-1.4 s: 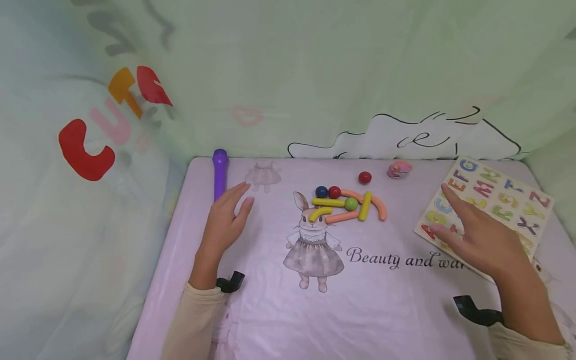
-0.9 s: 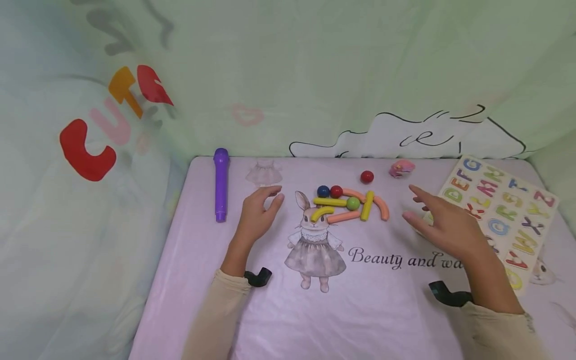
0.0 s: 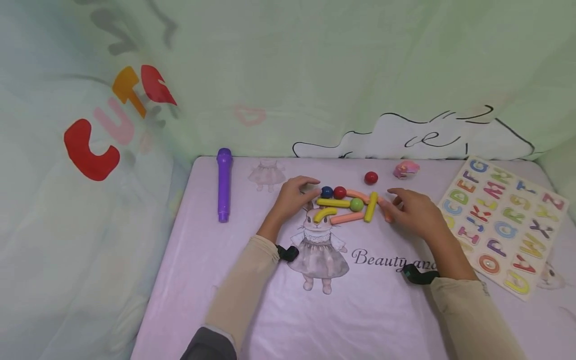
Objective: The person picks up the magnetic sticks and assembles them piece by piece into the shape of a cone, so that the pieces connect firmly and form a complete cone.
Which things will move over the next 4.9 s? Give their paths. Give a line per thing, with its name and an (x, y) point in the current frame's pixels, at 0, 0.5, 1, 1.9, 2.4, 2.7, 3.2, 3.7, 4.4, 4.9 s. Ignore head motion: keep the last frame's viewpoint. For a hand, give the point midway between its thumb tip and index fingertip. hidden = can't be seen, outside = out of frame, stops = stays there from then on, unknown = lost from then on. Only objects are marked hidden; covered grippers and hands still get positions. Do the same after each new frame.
blue magnetic ball: (327, 192) (327, 192) (327, 192) (310, 199) (310, 213) (312, 221) (320, 235) stops
curved pink magnetic stick: (385, 208) (385, 207) (385, 207) (392, 206) (394, 204) (382, 217) (357, 239) (346, 242) (342, 243) (339, 246)
left hand: (332, 187) (340, 189) (340, 190) (323, 198) (325, 213) (326, 222) (335, 234) stops
right hand: (396, 198) (395, 201) (395, 205) (401, 205) (404, 201) (390, 213) (363, 235) (354, 240) (348, 240) (348, 243)

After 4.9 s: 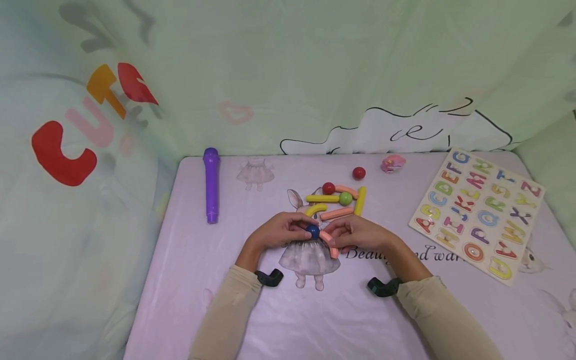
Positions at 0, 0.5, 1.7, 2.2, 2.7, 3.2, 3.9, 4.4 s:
blue magnetic ball: (312, 232) (308, 240) (308, 249) (306, 252) (304, 252) (293, 237) stops
curved pink magnetic stick: (329, 242) (328, 239) (325, 237) (319, 236) (303, 230) (288, 216) stops
left hand: (327, 230) (323, 241) (329, 241) (330, 239) (318, 237) (303, 222) stops
right hand: (338, 239) (342, 239) (340, 236) (339, 231) (344, 217) (332, 202) (326, 209) (327, 208)

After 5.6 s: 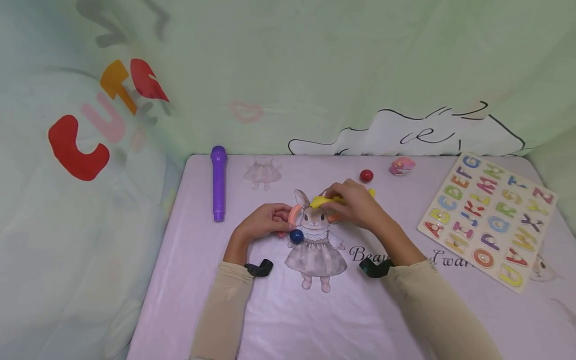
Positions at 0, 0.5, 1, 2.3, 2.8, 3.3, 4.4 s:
curved pink magnetic stick: (293, 214) (291, 218) (291, 222) (290, 227) (291, 228) (292, 227) (286, 230)
curved yellow magnetic stick: (320, 202) (327, 214) (325, 225) (324, 233) (322, 237) (322, 239) (317, 237)
left hand: (309, 221) (308, 225) (306, 227) (309, 227) (309, 227) (310, 223) (309, 234)
right hand: (338, 203) (340, 219) (335, 224) (333, 231) (334, 231) (336, 232) (333, 227)

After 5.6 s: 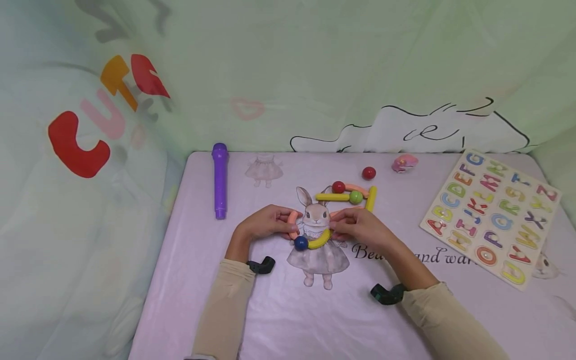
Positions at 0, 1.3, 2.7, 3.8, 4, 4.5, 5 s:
green magnetic ball: (356, 197) (355, 198) (356, 194) (310, 205) (307, 207) stops
right hand: (344, 223) (366, 197) (358, 193) (320, 206) (318, 207) stops

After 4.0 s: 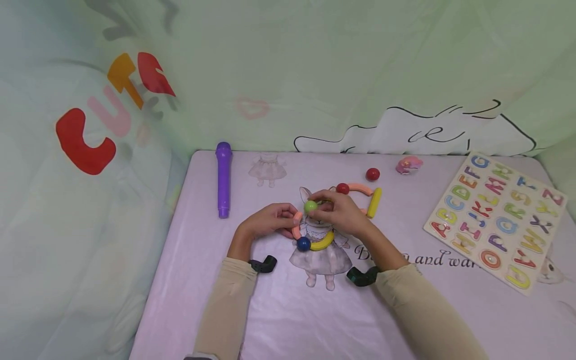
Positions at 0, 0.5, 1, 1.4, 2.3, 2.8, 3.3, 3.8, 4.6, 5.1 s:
blue magnetic ball: (304, 244) (304, 244) (304, 244) (303, 244) (303, 247) (305, 250) (305, 250) (306, 250) (316, 250) (319, 250)
curved pink magnetic stick: (297, 225) (297, 225) (296, 225) (296, 226) (295, 231) (296, 234) (295, 234) (295, 235) (300, 240) (301, 240)
green magnetic ball: (311, 207) (309, 207) (308, 207) (306, 207) (303, 212) (304, 215) (304, 215) (303, 216) (298, 220) (296, 221)
right hand: (321, 207) (321, 207) (319, 207) (318, 207) (345, 228) (342, 241) (338, 240) (338, 237) (341, 227) (340, 227)

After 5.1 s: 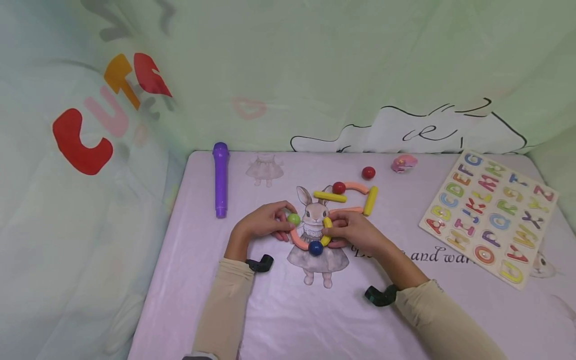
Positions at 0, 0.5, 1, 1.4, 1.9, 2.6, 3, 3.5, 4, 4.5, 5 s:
curved pink magnetic stick: (357, 186) (357, 186) (357, 186) (357, 186) (357, 186) (357, 186) (355, 185) (355, 185) (355, 185) (350, 185) (345, 189)
red magnetic ball: (368, 173) (368, 173) (368, 173) (368, 173) (368, 173) (368, 173) (368, 173) (368, 172) (365, 157) stops
right hand: (337, 225) (339, 225) (340, 226) (343, 230) (346, 233) (353, 221) (369, 187) (371, 183) (368, 186) (355, 186) (353, 189)

